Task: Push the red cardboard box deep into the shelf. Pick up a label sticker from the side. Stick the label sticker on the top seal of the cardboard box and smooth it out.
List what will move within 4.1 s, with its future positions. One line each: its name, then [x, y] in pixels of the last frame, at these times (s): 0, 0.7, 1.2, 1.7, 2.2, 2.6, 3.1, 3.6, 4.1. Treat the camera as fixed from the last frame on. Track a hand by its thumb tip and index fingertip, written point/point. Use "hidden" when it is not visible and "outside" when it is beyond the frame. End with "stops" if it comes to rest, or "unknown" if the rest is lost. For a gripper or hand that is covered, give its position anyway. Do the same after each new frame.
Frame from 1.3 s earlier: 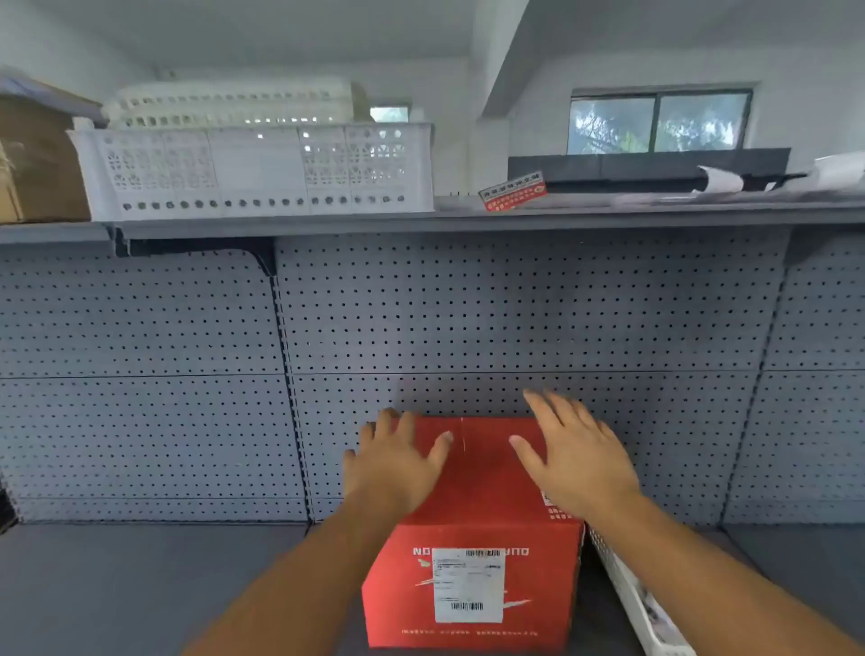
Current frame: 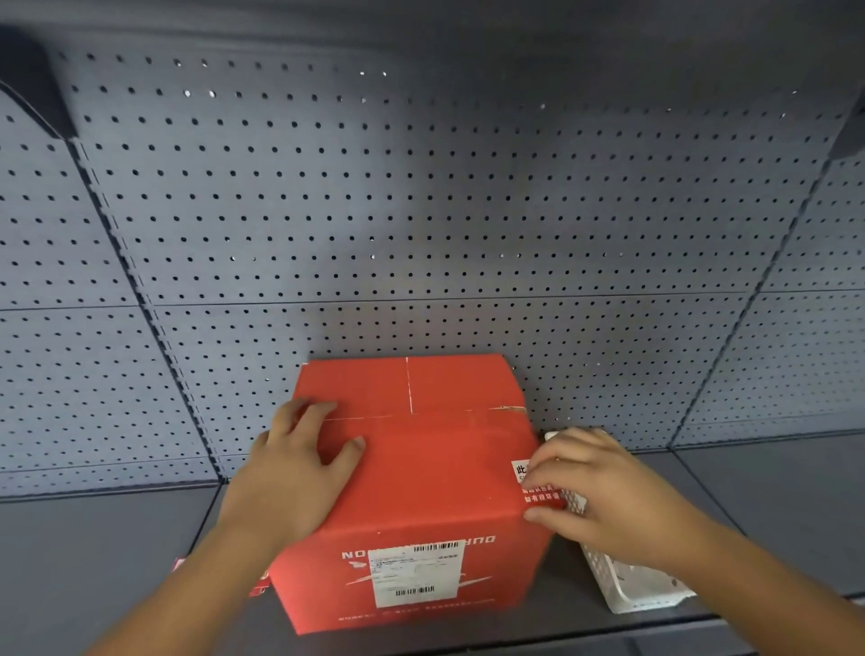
red and white label sticker: [538, 484] [537, 479] [549, 475] [582, 471] [597, 483] [623, 494] [590, 415] [474, 367] [406, 370]
left hand: [362, 435]/[337, 402] [360, 433]/[336, 402] [360, 435]/[336, 404] [359, 435]/[334, 404] [359, 438]/[336, 407] [361, 438]/[337, 407] [361, 440]/[339, 407] [370, 436]/[366, 411] [410, 361]/[414, 384]
right hand: [525, 514]/[524, 491] [530, 496]/[539, 505] [559, 484]/[568, 501] [607, 480]/[606, 489] [620, 494]/[619, 502] [643, 490]/[641, 498] [609, 413]/[609, 422] [503, 369]/[500, 375] [418, 383]/[425, 393]

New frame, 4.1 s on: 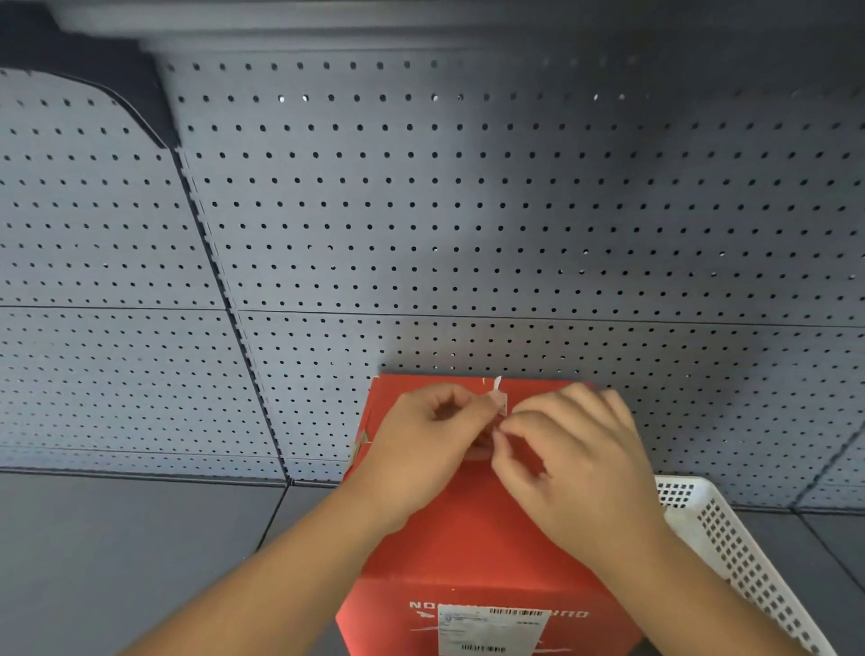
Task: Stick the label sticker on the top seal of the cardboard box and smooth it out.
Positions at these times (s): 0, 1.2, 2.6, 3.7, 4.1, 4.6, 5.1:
red and white label sticker: [496, 408] [490, 421] [487, 444] stops
left hand: [498, 395]/[500, 422] [454, 406]/[466, 379] [457, 446]/[496, 442] [508, 527]/[504, 438] [460, 509]/[464, 443] [488, 475]/[489, 418] [474, 474]/[462, 411]
right hand: [507, 423]/[514, 435] [518, 408]/[538, 440] [506, 446]/[489, 410] [516, 504]/[502, 436] [534, 497]/[521, 450] [515, 470]/[504, 418] [519, 482]/[531, 442]

